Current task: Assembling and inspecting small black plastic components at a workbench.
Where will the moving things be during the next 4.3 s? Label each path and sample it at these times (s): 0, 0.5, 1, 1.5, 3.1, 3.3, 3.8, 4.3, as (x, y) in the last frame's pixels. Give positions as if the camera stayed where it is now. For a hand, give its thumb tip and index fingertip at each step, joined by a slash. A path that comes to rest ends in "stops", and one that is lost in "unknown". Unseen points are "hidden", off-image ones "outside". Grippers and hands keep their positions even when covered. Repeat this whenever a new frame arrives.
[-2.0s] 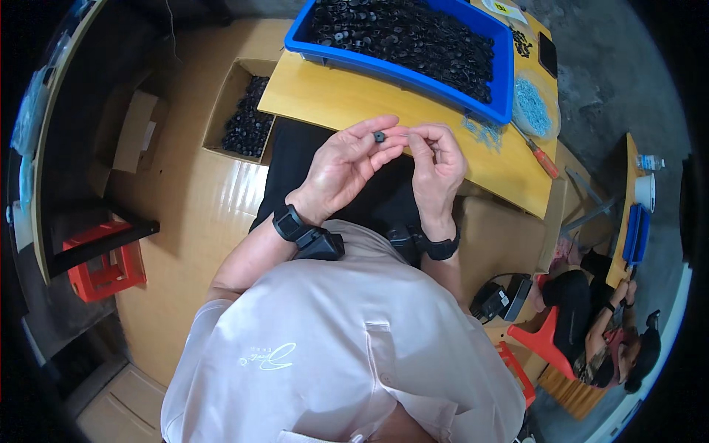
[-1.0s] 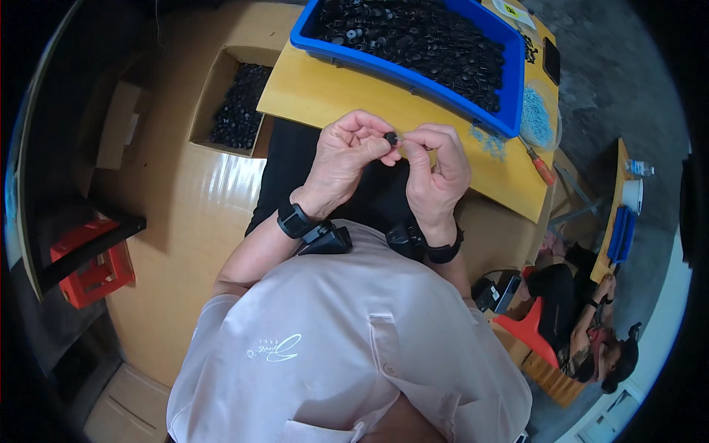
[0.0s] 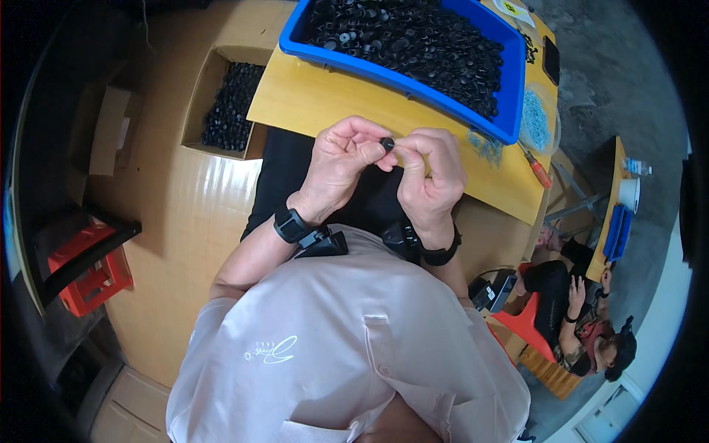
small black plastic plug: (387, 144) (380, 143) (369, 128) (311, 115) (310, 126) (323, 127) (327, 135) (329, 111)
round black plastic cap: hidden hidden hidden hidden (400, 6) (426, 27) hidden hidden
left hand: (382, 146)/(384, 133) (380, 147)/(381, 136) (362, 128)/(372, 119) (297, 111)/(314, 106) (298, 119)/(310, 121) (313, 119)/(326, 123) (315, 129)/(329, 125) (316, 114)/(334, 103)

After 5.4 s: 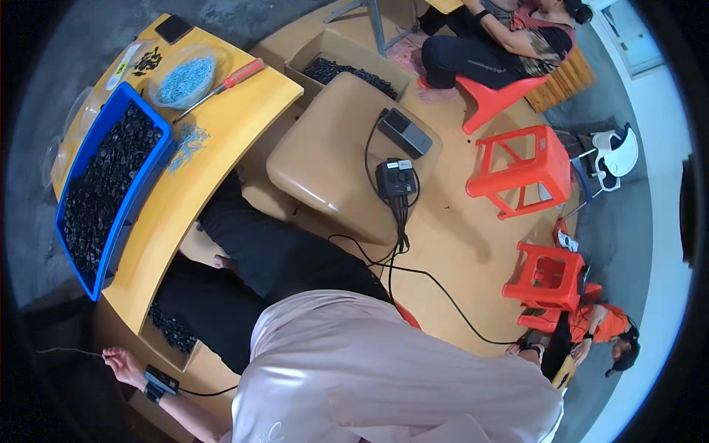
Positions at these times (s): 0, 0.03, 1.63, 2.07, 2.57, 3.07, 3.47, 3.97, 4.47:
small black plastic plug: hidden hidden hidden hidden (98, 332) (115, 323) (121, 314) (91, 307) (120, 305)
thin metal pin: hidden hidden hidden hidden hidden (114, 322) (120, 313) (89, 307) (117, 303)
left hand: (105, 361)/(101, 353) (105, 360)/(103, 353) (90, 369)/(91, 366) (93, 364)/(92, 358) (99, 339)/(94, 331) (114, 331)/(111, 319) (122, 321)/(116, 310) (92, 317)/(87, 302) (121, 312)/(117, 301)
right hand: (554, 316)/(554, 311) (554, 316)/(555, 311) (564, 248)/(567, 242) (558, 213)/(561, 206) (397, 59)/(392, 30) (113, 197)/(104, 192) (112, 193)/(107, 192) (98, 195)/(89, 194) (104, 178)/(90, 169)

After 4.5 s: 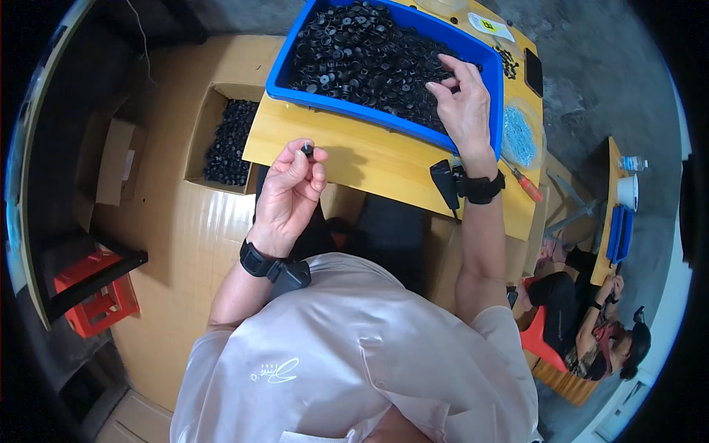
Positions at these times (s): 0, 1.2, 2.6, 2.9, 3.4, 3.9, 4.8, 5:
small black plastic plug: (307, 151) (302, 158) (304, 158) (305, 163) (315, 154) (359, 170) (376, 180) (378, 181)
thin metal pin: (307, 145) hidden (305, 154) (306, 158) (315, 152) (363, 168) (381, 179) (383, 180)
round black plastic cap: hidden hidden hidden (374, 68) (404, 120) (402, 159) (394, 181) (395, 181)
left hand: (299, 157)/(308, 142) (293, 162)/(302, 150) (297, 160)/(303, 152) (298, 165)/(304, 157) (306, 159)/(315, 144) (355, 176)/(360, 160) (371, 184)/(375, 169) (374, 185)/(378, 172)
right hand: (435, 84)/(441, 62) (379, 63)/(375, 52) (377, 73)/(375, 63) (379, 74)/(376, 62) (405, 128)/(408, 107) (413, 160)/(394, 143) (391, 188)/(396, 172) (392, 190)/(398, 172)

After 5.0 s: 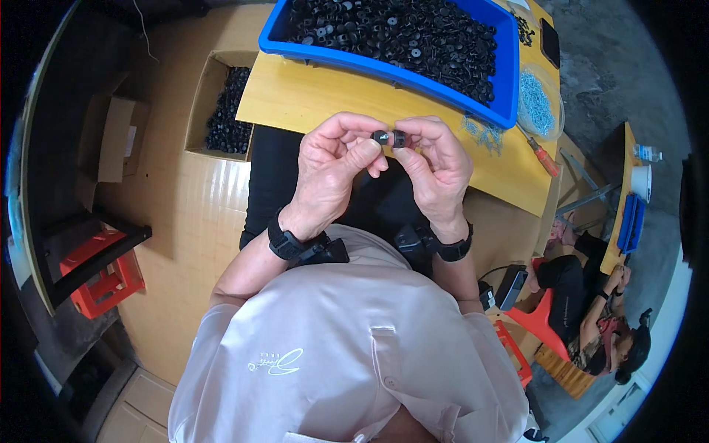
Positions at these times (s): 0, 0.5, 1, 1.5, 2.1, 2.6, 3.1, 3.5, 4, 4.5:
small black plastic plug: (379, 137) (387, 146) (395, 154) (391, 152) (392, 155) (392, 162) hidden hidden hidden (388, 174)
thin metal pin: (384, 136) (399, 145) (403, 150) (398, 148) hidden hidden hidden hidden hidden hidden
round black plastic cap: (399, 138) (419, 140) (409, 146) (404, 144) (403, 149) (399, 158) (399, 163) (398, 169) (401, 177) (394, 168)
left hand: (374, 142)/(380, 128) (388, 156)/(380, 137) (399, 168)/(388, 150) (390, 167)/(380, 151) (393, 168)/(382, 152) (395, 174)/(382, 161) (393, 173)/(385, 169) (391, 183)/(380, 173) (394, 189)/(386, 185) (399, 181)/(385, 143)
right hand: (396, 149)/(402, 129) (421, 150)/(417, 127) (410, 158)/(409, 133) (404, 158)/(404, 130) (407, 160)/(400, 135) (402, 171)/(400, 146) (396, 176)/(400, 152) (393, 179)/(399, 159) (400, 179)/(400, 165) (395, 169)/(390, 155)

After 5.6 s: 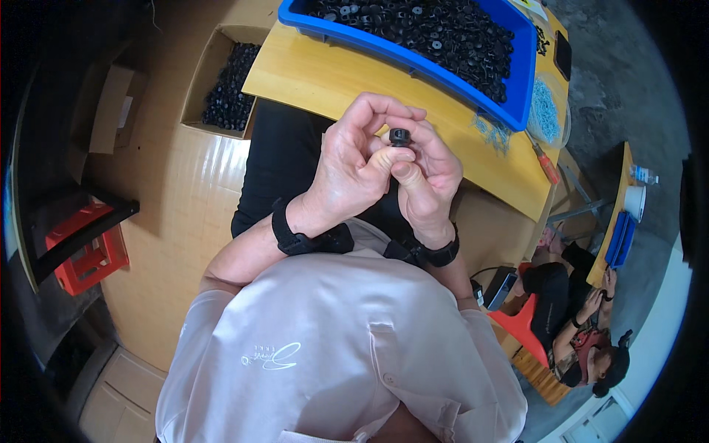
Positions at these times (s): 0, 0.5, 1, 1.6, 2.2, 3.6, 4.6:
small black plastic plug: (399, 144) (396, 151) (401, 150) (400, 144) (400, 139) (302, 134) hidden
round black plastic cap: (399, 136) (397, 142) (401, 142) (400, 136) (400, 132) (305, 128) hidden
left hand: (404, 146)/(404, 115) (411, 154)/(402, 115) (410, 148)/(403, 119) (416, 146)/(403, 114) (405, 137)/(403, 114) (283, 135)/(317, 111) (189, 84)/(210, 72)
right hand: (392, 163)/(396, 125) (386, 167)/(390, 127) (391, 163)/(394, 132) (387, 157)/(392, 126) (390, 151)/(395, 126) outside (494, 108)/(492, 100)

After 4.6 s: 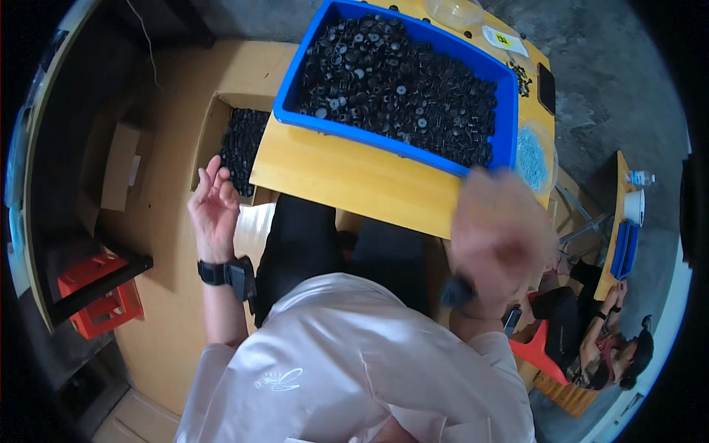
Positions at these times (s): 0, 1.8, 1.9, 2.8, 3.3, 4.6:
left hand: (200, 170)/(217, 157) (390, 209)/(394, 200) (389, 208)/(394, 199) (386, 212)/(393, 200) (376, 210)/(386, 201) (386, 214)/(391, 202)
right hand: (461, 229)/(460, 221) (494, 211)/(496, 209) (494, 210)/(497, 209) (465, 217)/(466, 215) (467, 215)/(470, 208) (414, 219)/(420, 220)

